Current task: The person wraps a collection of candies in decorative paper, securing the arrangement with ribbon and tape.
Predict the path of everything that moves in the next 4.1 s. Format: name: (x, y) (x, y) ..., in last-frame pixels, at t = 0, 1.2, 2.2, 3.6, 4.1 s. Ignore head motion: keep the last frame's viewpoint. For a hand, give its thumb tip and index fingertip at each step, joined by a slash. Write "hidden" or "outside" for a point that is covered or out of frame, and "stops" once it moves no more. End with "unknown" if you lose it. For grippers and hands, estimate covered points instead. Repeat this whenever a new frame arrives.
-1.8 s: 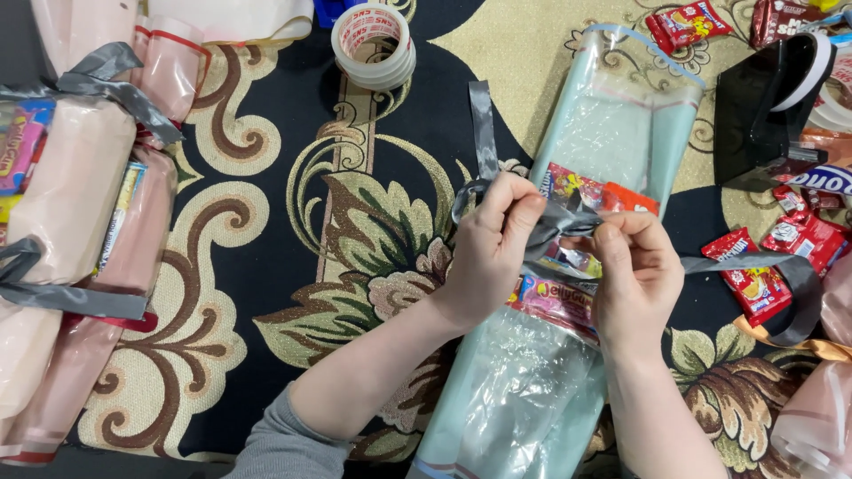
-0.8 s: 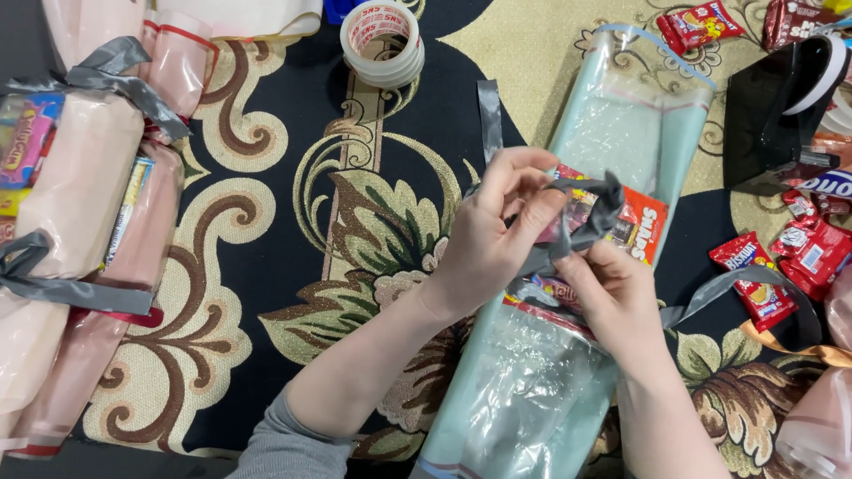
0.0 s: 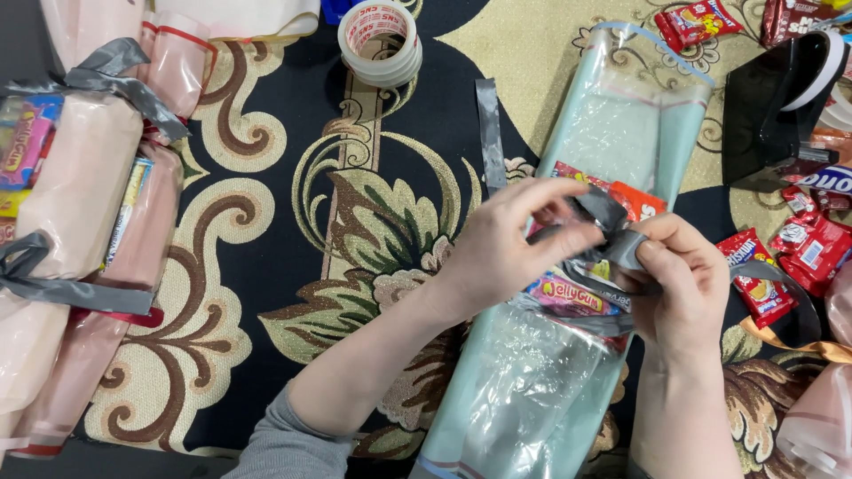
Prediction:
candy bundle in mint-green wrap: (580, 259) (580, 259) (658, 232) (590, 246) (590, 246)
grey satin ribbon: (639, 255) hidden hidden (689, 184) (524, 137)
grey satin ribbon with knotted end: (586, 213) (220, 254) (185, 236) stops
left hand: (588, 239)/(589, 205) (277, 110)/(281, 104) (576, 124)/(597, 154) (517, 132)/(500, 150) (533, 108)/(505, 118)

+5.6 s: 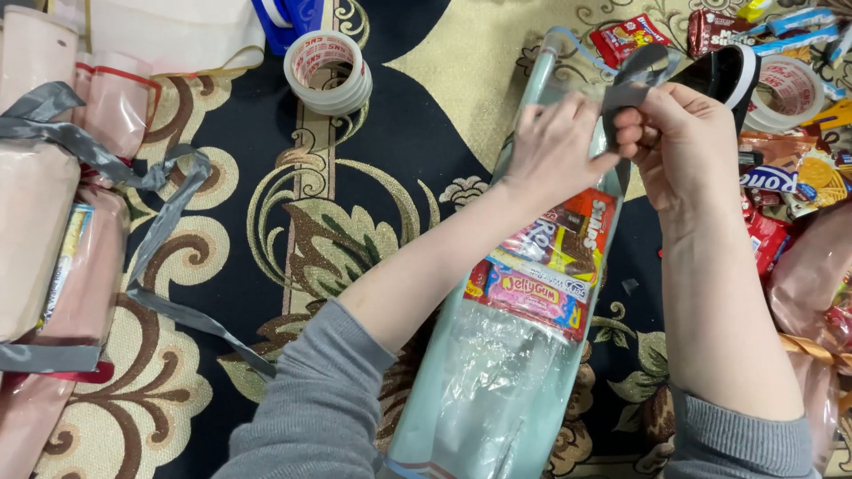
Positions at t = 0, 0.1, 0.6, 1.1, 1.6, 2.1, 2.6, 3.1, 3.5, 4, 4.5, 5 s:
grey satin ribbon: (620, 113) (619, 117) (612, 154) (602, 136) (583, 146) (578, 143) (566, 152) (558, 164) (544, 168) (534, 178) (529, 184) (528, 185)
left hand: (617, 145)/(598, 104) (601, 122)/(596, 112) (606, 105)/(597, 119) (602, 121)/(611, 109) (600, 138)/(607, 134) (561, 130)/(572, 123) (531, 133)/(546, 120) (499, 137)/(522, 137) (472, 138)/(475, 145) (412, 153)/(418, 170) (382, 159)/(376, 165) (403, 185)/(447, 169)
right hand: (630, 92)/(628, 112) (647, 77)/(650, 107) (626, 192)/(619, 185) (613, 160)/(625, 155) (606, 148)/(621, 121) (642, 160)/(647, 152) (651, 176)/(649, 189) (638, 195)/(643, 204) (647, 200)/(646, 208) (664, 210)/(665, 221) (669, 220)/(672, 226) (619, 226)/(579, 196)

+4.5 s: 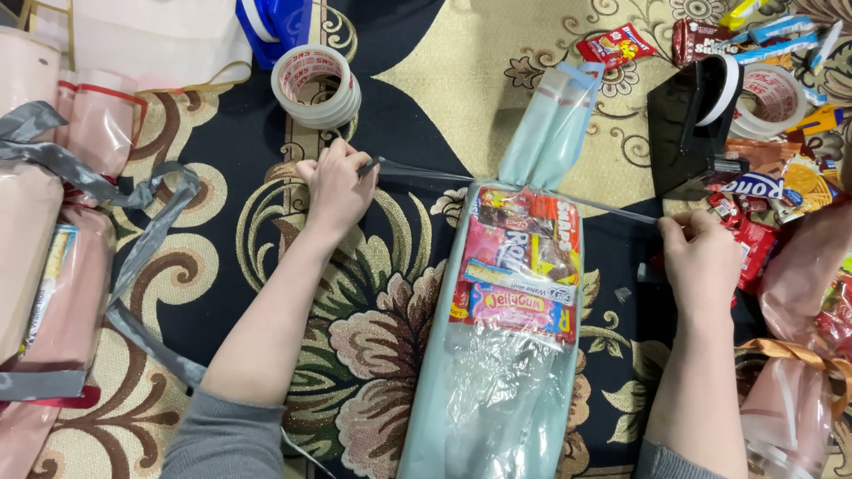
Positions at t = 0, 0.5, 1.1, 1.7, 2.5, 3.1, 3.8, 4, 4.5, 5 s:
grey satin ribbon: (526, 188) (526, 188) (527, 189) (526, 193) (565, 158) (552, 160) (550, 157) (539, 160) (543, 160) (549, 175)
left hand: (380, 165)/(375, 170) (402, 190)/(446, 174) (432, 174)/(487, 132) (453, 172)/(448, 195) (565, 160)/(566, 152) (557, 143)/(554, 160) (561, 135)/(565, 140) (556, 139)/(558, 135) (552, 163)/(561, 158) (553, 162)/(556, 157)
right hand: (665, 220)/(668, 226) (615, 227)/(576, 198) (588, 212)/(581, 197) (602, 211)/(598, 217) (576, 138)/(588, 138) (577, 147)/(574, 134) (579, 147)/(583, 145) (559, 167)/(563, 160) (556, 169)/(555, 155) (563, 163)/(564, 162)

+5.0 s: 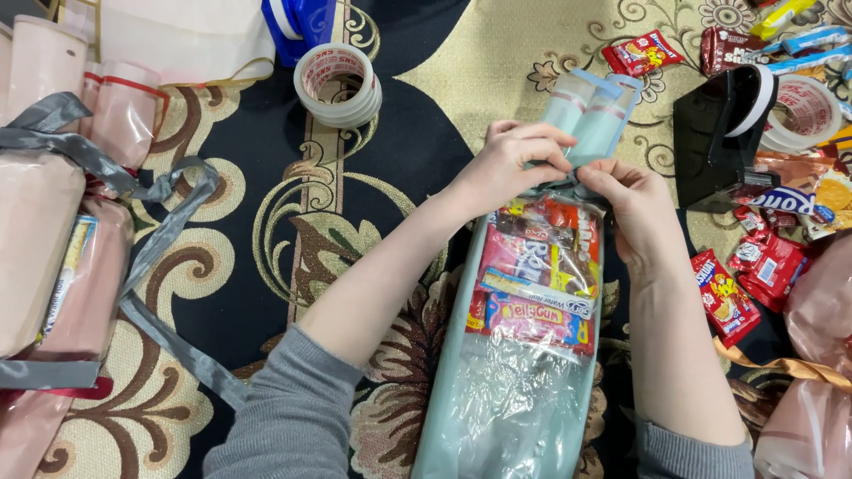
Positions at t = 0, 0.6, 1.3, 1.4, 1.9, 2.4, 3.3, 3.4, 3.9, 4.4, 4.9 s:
candy bundle in mint-green wrap: (532, 274) (532, 274) (518, 216) (517, 218) (531, 210) (533, 231) (507, 238) (509, 242) (513, 274) stops
grey satin ribbon: (562, 186) (543, 196) (523, 186) stops
grey satin ribbon with knotted end: (125, 295) (125, 295) (124, 306) (120, 313) (198, 299) (287, 274) (326, 264) (326, 265) (414, 317) (591, 342) (585, 331)
left hand: (566, 173)/(569, 168) (486, 184)/(486, 190) (313, 452)/(322, 440) (321, 394)/(312, 398) (446, 244)/(445, 237) (494, 257)/(486, 265) (446, 295)/(460, 281) (440, 298)/(456, 285) (406, 307)/(403, 289) (474, 326)/(486, 267) (478, 336)/(484, 268)
right hand: (576, 174)/(577, 173) (611, 212)/(614, 218) (486, 296)/(487, 225) (527, 275)/(544, 214) (590, 247)/(585, 251) (611, 250)/(577, 263) (603, 291)/(584, 296) (564, 291)/(548, 311) (601, 326)/(602, 327) (601, 358)/(588, 349) (570, 355)/(562, 349)

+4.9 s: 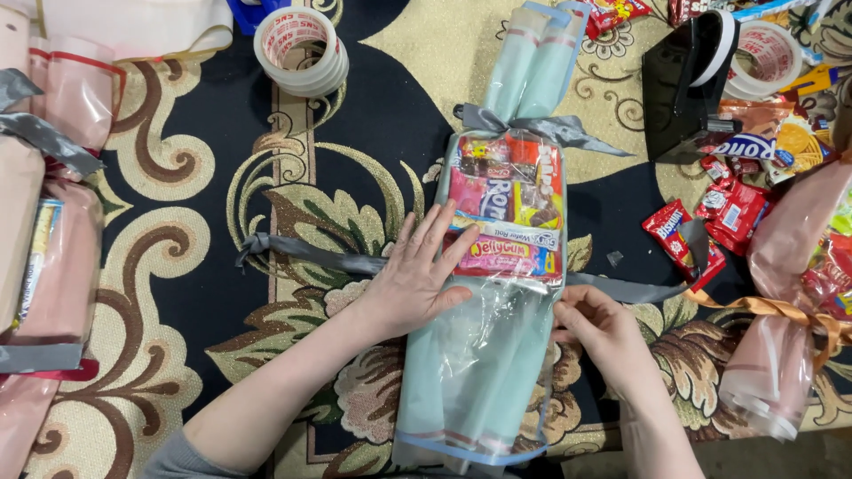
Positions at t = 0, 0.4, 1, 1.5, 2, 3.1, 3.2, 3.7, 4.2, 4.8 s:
grey satin ribbon with knotted end: (575, 282) (412, 278) (573, 317) (561, 259) (579, 232) (544, 315) (513, 305) (515, 291) (512, 303) (505, 299)
left hand: (471, 294)/(474, 227) (402, 273)/(396, 266) (393, 294)/(422, 300) (563, 233)/(557, 228) (566, 243)/(568, 239) (540, 273)/(561, 278) (521, 273)/(537, 275) (425, 297)/(447, 284) (421, 298)/(450, 291) (414, 298)/(408, 297)
right hand: (562, 309)/(553, 305) (582, 297)/(591, 298) (692, 355)/(669, 349) (567, 275)/(567, 254) (577, 236)/(608, 238) (544, 295)/(523, 266) (543, 292)/(539, 281) (603, 296)/(580, 293) (573, 315)/(568, 305) (595, 316)/(588, 310)

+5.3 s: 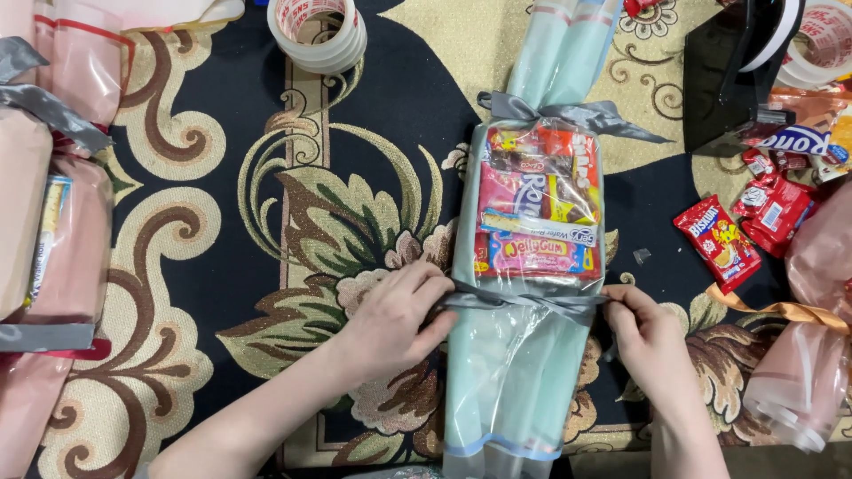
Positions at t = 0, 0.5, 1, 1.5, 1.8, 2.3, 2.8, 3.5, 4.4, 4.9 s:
grey satin ribbon with knotted end: (524, 301) (507, 291) (502, 290) (508, 289) (510, 306) (513, 302) (507, 299) (516, 295) (491, 283) (505, 292)
left hand: (451, 313)/(448, 287) (441, 296)/(439, 273) (404, 283)/(426, 274) (376, 288)/(394, 285) (406, 309)/(400, 308) (470, 331)/(461, 305) (435, 270)/(432, 287) (469, 303)/(458, 296) (445, 296)/(457, 282) (461, 298)/(482, 277)
right hand: (613, 303)/(593, 301) (572, 312)/(574, 300) (603, 315)/(579, 305) (640, 306)/(624, 304) (622, 305)/(612, 287) (567, 305)/(578, 305) (593, 311)/(587, 303) (594, 285)/(590, 280) (541, 302)/(556, 292) (524, 319)/(536, 293)

